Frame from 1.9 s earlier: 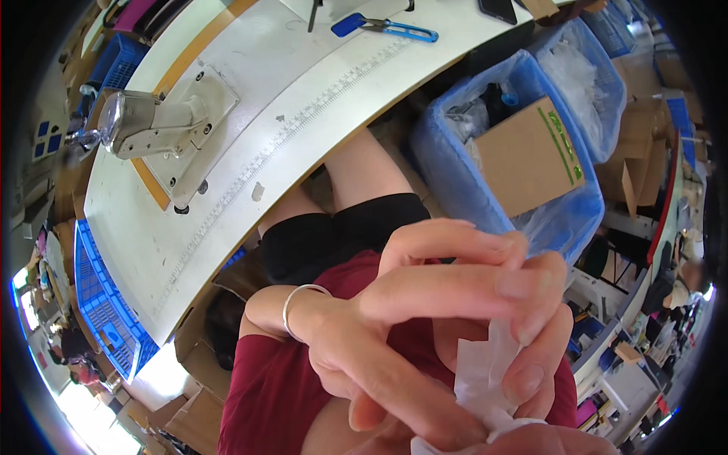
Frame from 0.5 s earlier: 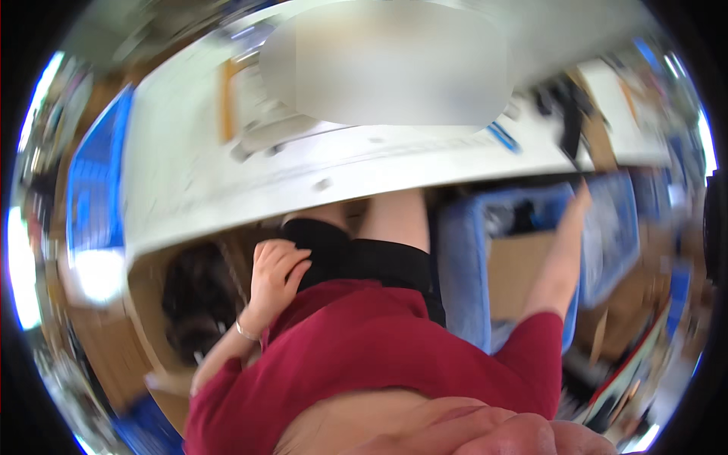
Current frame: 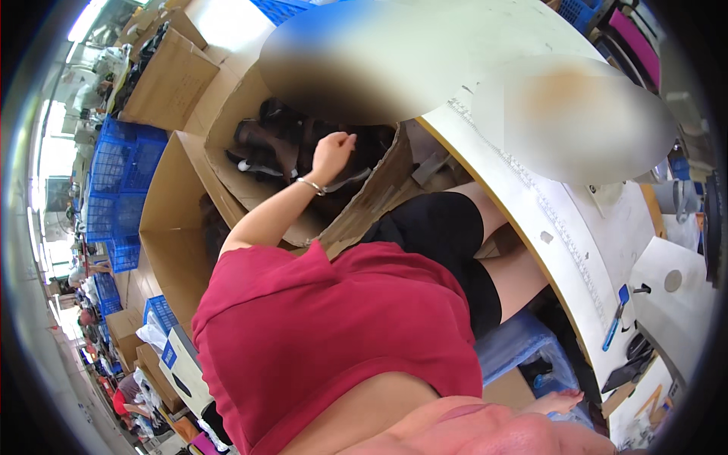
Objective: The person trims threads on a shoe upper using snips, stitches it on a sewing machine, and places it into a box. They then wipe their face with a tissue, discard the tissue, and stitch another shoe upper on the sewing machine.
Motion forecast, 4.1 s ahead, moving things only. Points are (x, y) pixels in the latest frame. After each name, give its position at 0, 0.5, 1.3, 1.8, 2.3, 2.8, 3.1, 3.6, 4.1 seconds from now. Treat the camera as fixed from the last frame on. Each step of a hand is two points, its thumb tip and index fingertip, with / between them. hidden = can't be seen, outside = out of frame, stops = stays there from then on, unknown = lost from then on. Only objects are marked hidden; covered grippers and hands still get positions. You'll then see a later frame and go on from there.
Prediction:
brown and black boot upper: hidden (344, 133) (282, 98) (475, 74) (495, 90) (502, 94) (503, 86) (505, 91) (498, 92)
left hand: (360, 139)/(354, 145) (339, 129)/(319, 128) (250, 82)/(253, 92) (426, 131)/(439, 118) (442, 151)/(457, 137) (443, 154)/(459, 140) (450, 151)/(459, 134) stops
right hand: (580, 398)/(582, 394) (625, 400)/(666, 331) outside/(613, 450) outside/(613, 453) outside/(625, 454) (590, 450)/(641, 416) unknown

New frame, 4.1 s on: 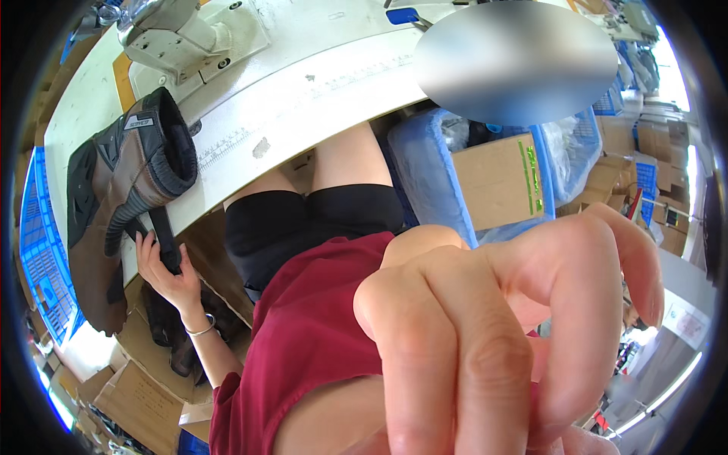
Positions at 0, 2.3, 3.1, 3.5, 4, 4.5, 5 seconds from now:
brown and black boot upper: (122, 188) hidden (118, 184) (115, 202) (114, 233) (226, 202) (305, 125)
right hand: (640, 318)/(687, 248) (341, 121)/(383, 61) outside/(327, 444) (204, 191)/(181, 150) (198, 161)/(181, 92) (331, 164)/(328, 84) unknown

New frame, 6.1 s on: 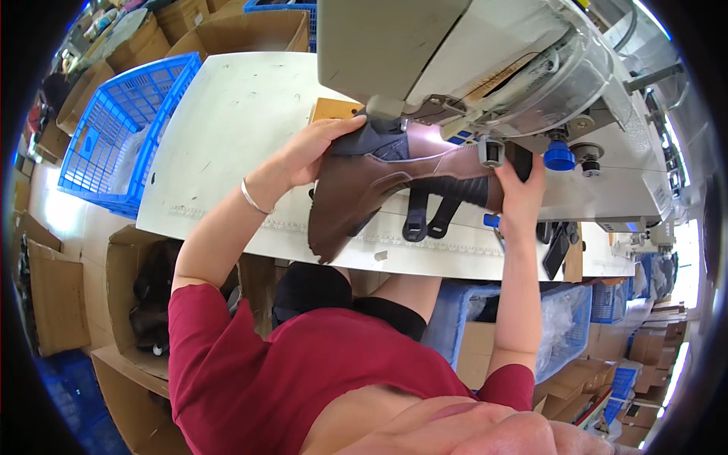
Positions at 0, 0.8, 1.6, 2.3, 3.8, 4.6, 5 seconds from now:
left hand: (359, 120)/(371, 132) (360, 133)/(368, 136) (359, 139)/(354, 124) (358, 137)/(359, 119) (361, 134)/(361, 121) (356, 140)/(360, 140) (368, 152)/(376, 159)
right hand: (499, 154)/(511, 149) (489, 174)/(517, 152) (485, 175)/(517, 156) (480, 178)/(514, 157) (491, 157)/(506, 149) (501, 181)/(508, 170) (462, 166)/(463, 153)

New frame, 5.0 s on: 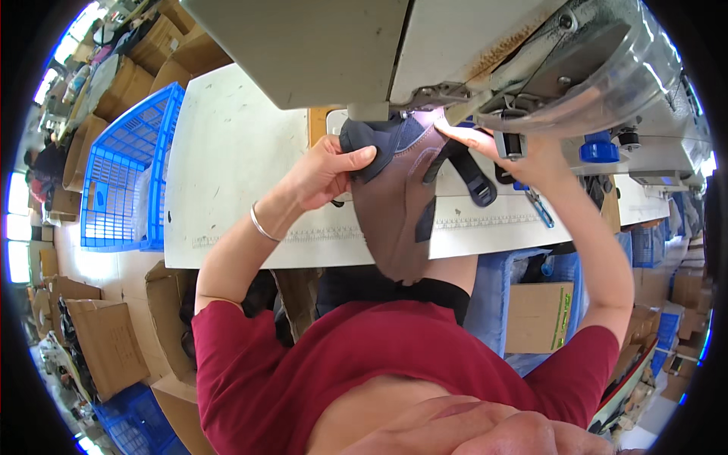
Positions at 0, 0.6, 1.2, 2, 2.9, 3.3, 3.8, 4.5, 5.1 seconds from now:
brown and black boot upper: (412, 154) (411, 152) (419, 147) (411, 151) (408, 149) (408, 145) (412, 140) (419, 138) (407, 132)
left hand: (373, 147)/(384, 150) (381, 158)/(336, 182) (394, 151)/(400, 167) (393, 153)/(388, 170) (391, 142)/(391, 162) (390, 134)/(391, 154) (386, 124)/(389, 130) (378, 117)/(390, 128) (336, 143)/(330, 135)
right hand: (480, 142)/(478, 125) (481, 134)/(492, 129) (487, 128)/(491, 116) (437, 122)/(429, 115) (431, 121)/(426, 123) (431, 121)/(427, 119) (445, 107)/(429, 115) (441, 99)/(441, 86) (455, 156)/(464, 129)

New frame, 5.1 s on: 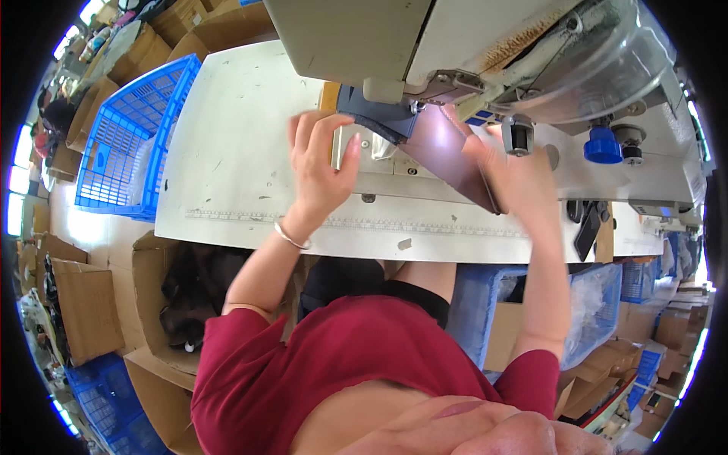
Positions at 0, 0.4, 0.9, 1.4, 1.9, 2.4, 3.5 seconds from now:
brown and black boot upper: (423, 127) (419, 124) (418, 120) (424, 118) (424, 116) (392, 106) (398, 196)
left hand: (352, 125)/(347, 117) (368, 118)/(405, 105) (369, 127)/(402, 111) (367, 117)/(394, 103) (355, 108)/(383, 100) (357, 127)/(382, 111) (363, 355)/(385, 289)
right hand: (468, 158)/(480, 134) (464, 161)/(451, 135) (470, 160)/(458, 134) (474, 144)/(452, 121) (458, 140)/(478, 140) (458, 161)/(470, 141) (456, 138)/(457, 153)

